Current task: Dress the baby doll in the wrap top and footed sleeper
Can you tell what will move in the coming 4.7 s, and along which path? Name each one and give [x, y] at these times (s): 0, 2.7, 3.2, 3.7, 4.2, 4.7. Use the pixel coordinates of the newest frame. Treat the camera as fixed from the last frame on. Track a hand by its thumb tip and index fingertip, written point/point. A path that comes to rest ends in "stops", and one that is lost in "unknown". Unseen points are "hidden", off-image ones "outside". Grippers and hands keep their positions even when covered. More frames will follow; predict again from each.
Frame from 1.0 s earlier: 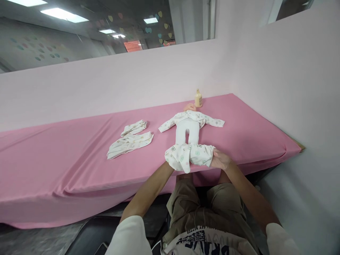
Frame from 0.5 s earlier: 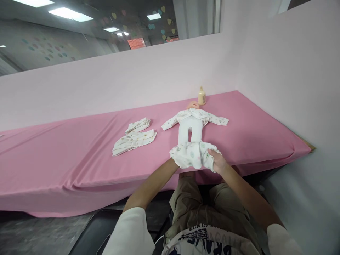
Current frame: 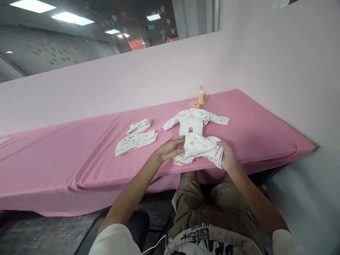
white patterned baby pants: [200, 149] [207, 158] [205, 155] [202, 154] [200, 153] [201, 151]
left hand: [189, 141]/[193, 141] [212, 142]/[206, 141] [214, 145]/[212, 144] [209, 139]/[212, 140] [207, 152]/[209, 149] [205, 152]/[209, 151]
right hand: [215, 142]/[209, 138] [216, 145]/[212, 143] [209, 141]/[209, 143] [207, 138]/[206, 139] [204, 138]/[205, 141] [197, 147]/[200, 146]

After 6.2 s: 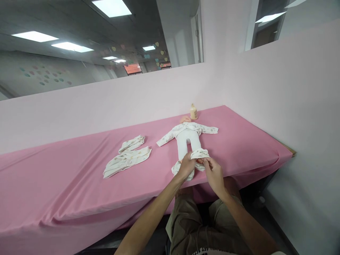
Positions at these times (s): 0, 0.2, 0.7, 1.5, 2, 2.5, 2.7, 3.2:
left hand: [197, 157]/[198, 157] [197, 158]/[198, 156] [196, 158]/[197, 155] [195, 154]/[195, 153] [199, 158]/[199, 156] [196, 159]/[198, 144] [187, 160]/[187, 153] [180, 161]/[180, 163]
right hand: [204, 160]/[200, 159] [205, 161]/[202, 159] [202, 162]/[204, 159] [202, 156]/[200, 150] [203, 156]/[201, 155] [203, 157]/[204, 157] [207, 156]/[204, 151] [199, 154]/[197, 154]

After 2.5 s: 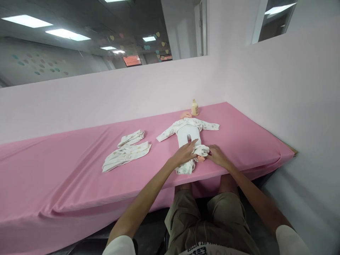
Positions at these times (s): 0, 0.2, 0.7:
left hand: [197, 156]/[199, 141] [188, 158]/[188, 150] [180, 158]/[180, 160]
right hand: [204, 155]/[205, 154] [208, 154]/[205, 148] [200, 151]/[197, 151]

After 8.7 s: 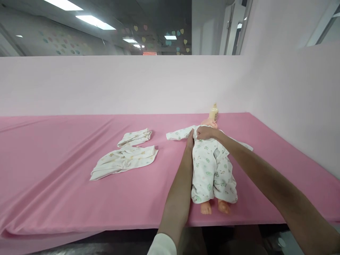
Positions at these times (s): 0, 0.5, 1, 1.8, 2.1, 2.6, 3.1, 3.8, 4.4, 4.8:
baby doll: [210, 147] [210, 146] [216, 152] stops
white patterned wrap top: [208, 133] [208, 134] [209, 134] [215, 133] [215, 133] [214, 135] [213, 136] [211, 137] [212, 139] [215, 138]
right hand: [198, 135]/[201, 133] [203, 129]/[203, 131] [220, 131]/[217, 132] [201, 140]/[198, 142] [201, 140]/[200, 142] [195, 145]/[194, 148] [198, 146]/[196, 146] [228, 144]/[226, 147] [230, 157]/[230, 155] [229, 142]/[226, 145]

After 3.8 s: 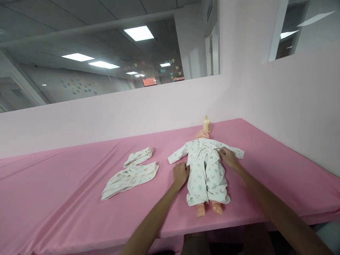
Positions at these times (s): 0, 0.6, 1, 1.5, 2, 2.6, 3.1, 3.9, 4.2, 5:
left hand: [186, 167]/[186, 171] [186, 163]/[187, 160] [218, 166]/[219, 163] [216, 159]/[211, 156] [192, 157]/[194, 152] [199, 161]/[200, 165] [196, 144]/[198, 142] [199, 147]/[201, 145] stops
right hand: [220, 151]/[219, 155] [223, 163]/[224, 162] [219, 150]/[217, 152] [223, 161]/[224, 163] [222, 162]/[218, 157] [213, 159]/[209, 160] [208, 143]/[206, 146] [202, 139]/[200, 140] [202, 139]/[201, 140] [206, 139]/[206, 140]

